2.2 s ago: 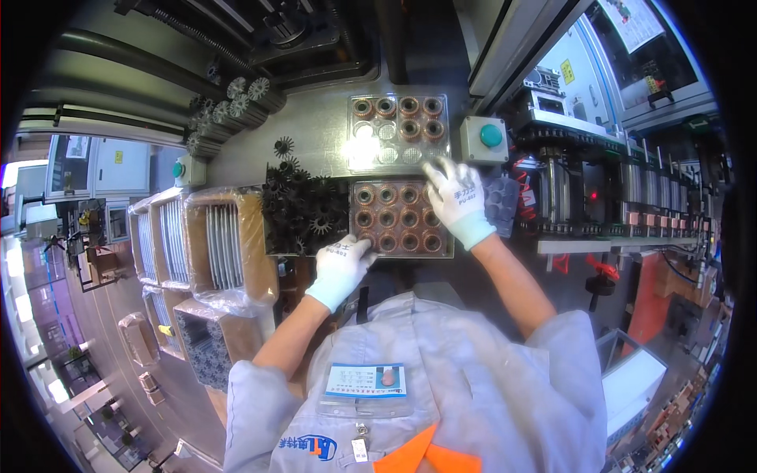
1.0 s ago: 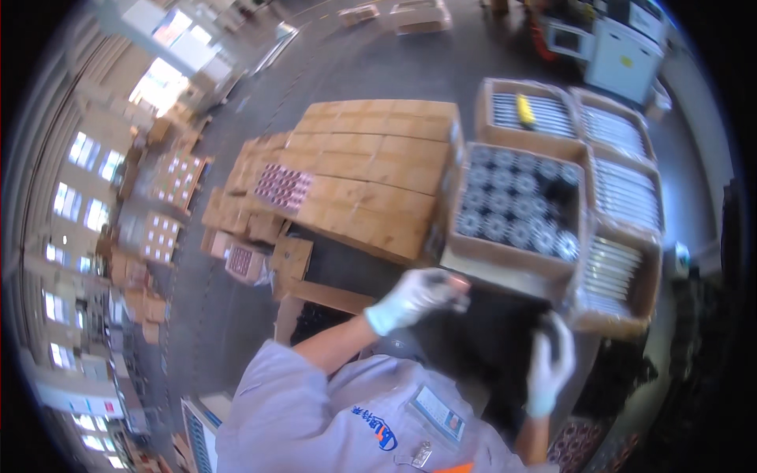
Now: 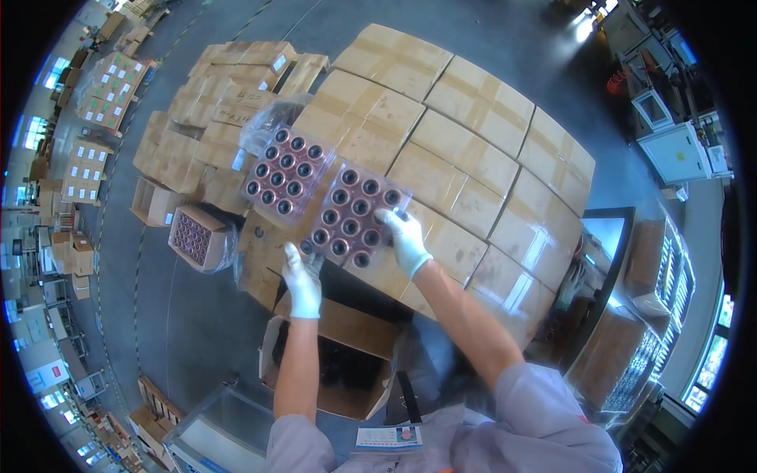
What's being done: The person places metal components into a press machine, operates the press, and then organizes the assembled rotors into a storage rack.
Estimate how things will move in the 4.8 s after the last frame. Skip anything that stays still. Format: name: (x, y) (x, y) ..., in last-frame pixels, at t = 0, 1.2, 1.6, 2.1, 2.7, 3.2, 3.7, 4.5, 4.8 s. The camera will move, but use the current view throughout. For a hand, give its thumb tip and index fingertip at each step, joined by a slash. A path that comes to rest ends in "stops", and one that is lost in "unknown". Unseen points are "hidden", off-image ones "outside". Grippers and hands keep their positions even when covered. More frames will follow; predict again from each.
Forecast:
copper commutator: (307, 248) hidden outside outside (618, 471) (629, 454) (624, 455) (622, 453) (620, 464)
clear plastic tray of commutators: (357, 218) (529, 450) outside outside outside stops
assembled rotor: hidden hidden (625, 460) (625, 460) (625, 460) (626, 466) outside hidden hidden
left hand: (285, 246)/(297, 234) (540, 424)/(529, 412) outside outside (618, 466)/(612, 463) (627, 446)/(629, 442) (623, 447)/(625, 446) (614, 449)/(620, 447) (654, 421)/(659, 419)
right hand: (378, 212)/(381, 210) (541, 456)/(538, 444) outside outside outside (632, 460)/(626, 458) outside outside (604, 457)/(609, 453)

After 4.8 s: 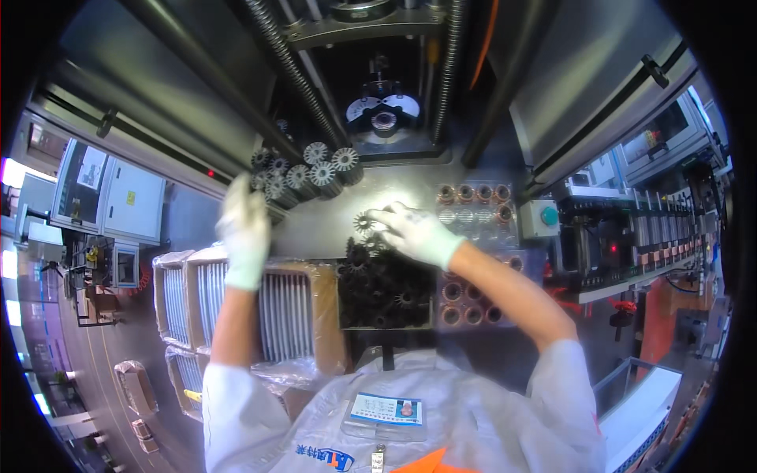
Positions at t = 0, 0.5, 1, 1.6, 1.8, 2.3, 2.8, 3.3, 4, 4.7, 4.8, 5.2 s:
black star-shaped end insulator: (367, 223) (362, 242) (401, 209) (370, 83) (368, 87) hidden hidden hidden hidden hidden hidden hidden
slotted steel rotor core: hidden (256, 214) (261, 229) (302, 197) (317, 152) (363, 69) (358, 97) (369, 93) stops
black star-shaped end insulator: hidden hidden hidden hidden hidden hidden hidden (362, 247) (374, 230) (371, 81) (364, 85) (364, 85)
steel shaft: hidden hidden hidden hidden hidden hidden hidden hidden (285, 323) (298, 214) (298, 195) (337, 22)
left hand: (256, 197)/(245, 176) (257, 226)/(250, 212) (262, 245)/(252, 232) (303, 213)/(283, 206) (313, 167)/(294, 158) (365, 81)/(356, 61) (355, 109)/(352, 84) (285, 295)/(274, 283) (298, 340)/(295, 325) (312, 237)/(312, 223) (315, 219)/(314, 204) (366, 58)/(362, 62)
right hand: (385, 236)/(375, 216) (370, 253)/(358, 240) (413, 207)/(400, 194) (382, 83)/(378, 68) (382, 86)/(379, 75) (393, 198)/(391, 189) (354, 268)/(338, 250) (375, 253)/(360, 241) (374, 228)/(367, 221) (380, 78)/(372, 68) (381, 76)/(367, 56) (397, 102)/(384, 79)

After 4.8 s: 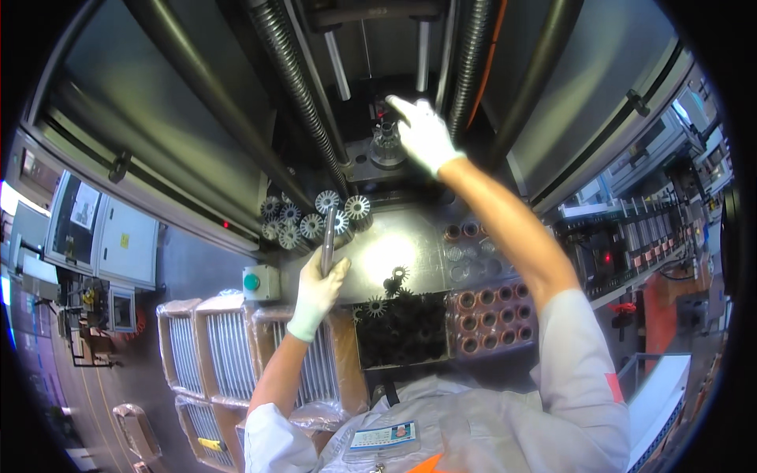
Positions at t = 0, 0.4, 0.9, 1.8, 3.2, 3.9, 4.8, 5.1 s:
steel shaft: (329, 239) (374, 71) (325, 34) hidden hidden hidden hidden hidden
copper commutator: (470, 345) (470, 345) (470, 345) (475, 346) (593, 349) (654, 301) (647, 343) (606, 390)
red air blow gun: hidden hidden (631, 313) (631, 313) (646, 317) (695, 295) (697, 303) (671, 315)
left hand: (347, 262)/(343, 247) (402, 110)/(395, 112) (328, 35)/(338, 32) (467, 361)/(471, 346) (594, 355)/(585, 350) (657, 302)/(649, 301) (652, 343)/(640, 342) (609, 392)/(601, 387)
right hand: (405, 123)/(392, 103) (425, 151)/(412, 128) (546, 286)/(540, 275) (555, 265)/(548, 246) (643, 323)/(645, 315) (690, 295)/(689, 295) (695, 303)/(695, 300) (667, 317)/(667, 311)

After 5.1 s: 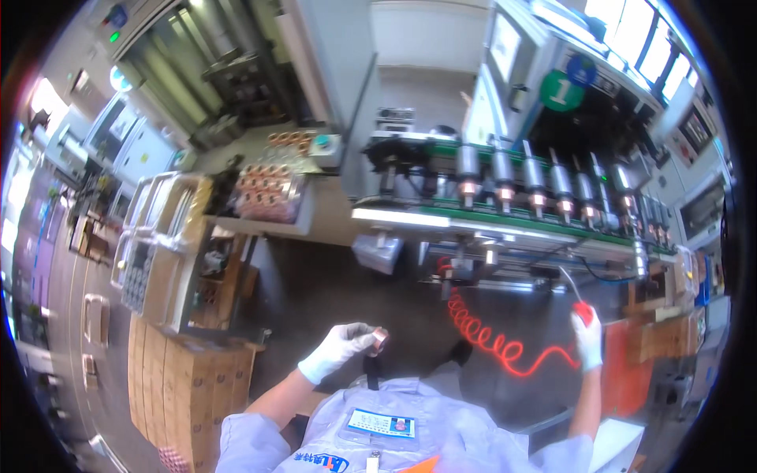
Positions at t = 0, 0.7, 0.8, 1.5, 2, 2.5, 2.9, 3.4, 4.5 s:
slotted steel rotor core: hidden hidden hidden hidden (261, 109) (219, 116) (402, 148) hidden hidden
copper commutator: (378, 337) (275, 287) (262, 275) (203, 195) (200, 196) (223, 126) (259, 102) hidden (261, 106)
red air blow gun: (582, 312) (463, 260) (462, 262) (438, 248) (438, 248) hidden hidden hidden hidden
left hand: (374, 337)/(382, 335) (272, 294)/(282, 287) (260, 280)/(270, 274) (204, 203)/(212, 199) (197, 203)/(205, 200) (225, 132)/(224, 129) (262, 108)/(264, 106) (271, 109)/(271, 99) (195, 152)/(196, 141)
right hand: (574, 315)/(578, 308) (465, 267)/(473, 255) (466, 269)/(477, 256) (244, 132)/(259, 114) (255, 99)/(273, 89) (220, 120)/(225, 124) (403, 160)/(431, 158) (431, 168)/(455, 143) (251, 165)/(251, 160)

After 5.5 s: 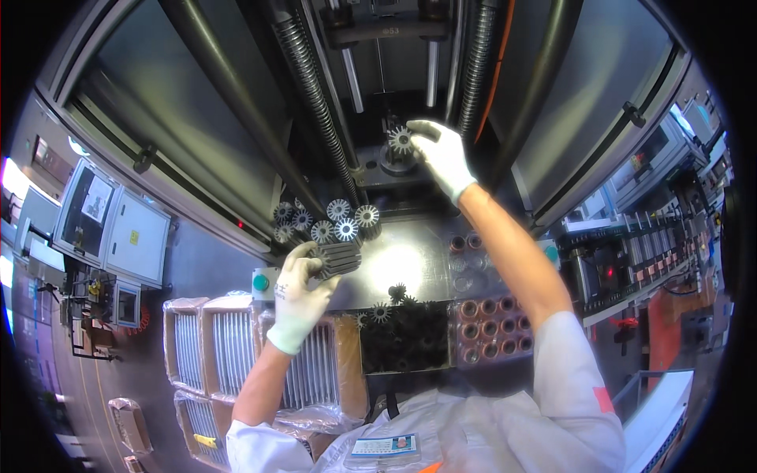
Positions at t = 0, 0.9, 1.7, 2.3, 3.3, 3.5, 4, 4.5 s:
slotted steel rotor core: (336, 259) (396, 130) (399, 155) stops
black star-shaped end insulator: hidden (399, 286) (419, 263) (415, 244) (423, 152) (403, 147) (400, 137) (408, 143)
steel shaft: hidden hidden hidden (299, 353) (303, 358) (297, 356) (334, 255) (385, 81)
left hand: (333, 278)/(317, 268) (399, 134)/(390, 119) (309, 331)/(304, 324) (307, 354)/(297, 330) (309, 381)/(306, 370) (303, 375)/(301, 365) (349, 276)/(347, 265) (405, 103)/(405, 98)
right hand: (414, 141)/(406, 126) (398, 293)/(393, 287) (432, 257)/(417, 244) (427, 238)/(419, 226) (428, 148)/(424, 137) (411, 147)/(407, 136) (414, 137)/(405, 124) (468, 210)/(458, 187)

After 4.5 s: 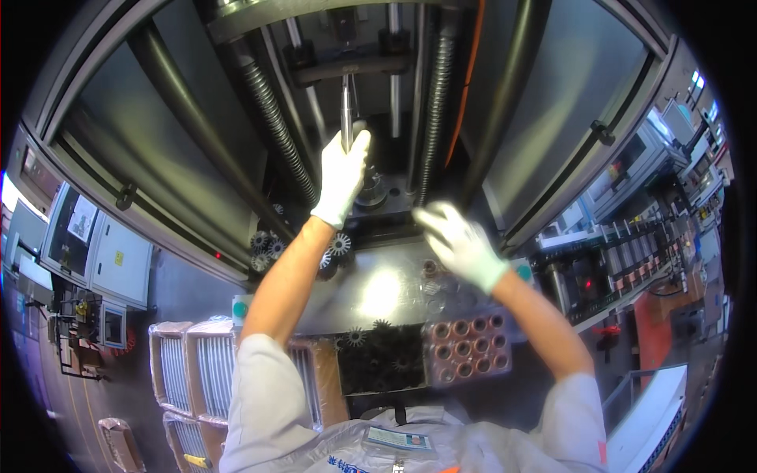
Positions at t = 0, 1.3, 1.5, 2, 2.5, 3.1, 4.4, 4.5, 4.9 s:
pair of assembled rotors: hidden hidden hidden hidden (675, 237) (664, 227) (691, 232) (695, 242) (711, 294)
pair of assembled rotors: hidden hidden hidden hidden (676, 225) (676, 225) (687, 231) (690, 239) (705, 281)
left hand: (366, 134)/(367, 128) (544, 395)/(544, 378) (572, 398)/(579, 390) (640, 372)/(641, 361) (677, 296)/(673, 298) (664, 222)/(653, 222) (691, 237)/(685, 231) (694, 246)/(689, 240) (710, 298)/(705, 297)
right hand: (432, 237)/(420, 215) (564, 330)/(563, 316) (593, 368)/(591, 362) (641, 371)/(638, 367) (666, 322)/(664, 319) (687, 234)/(682, 228) (691, 234)/(683, 227) (695, 245)/(685, 234) (710, 278)/(703, 285)

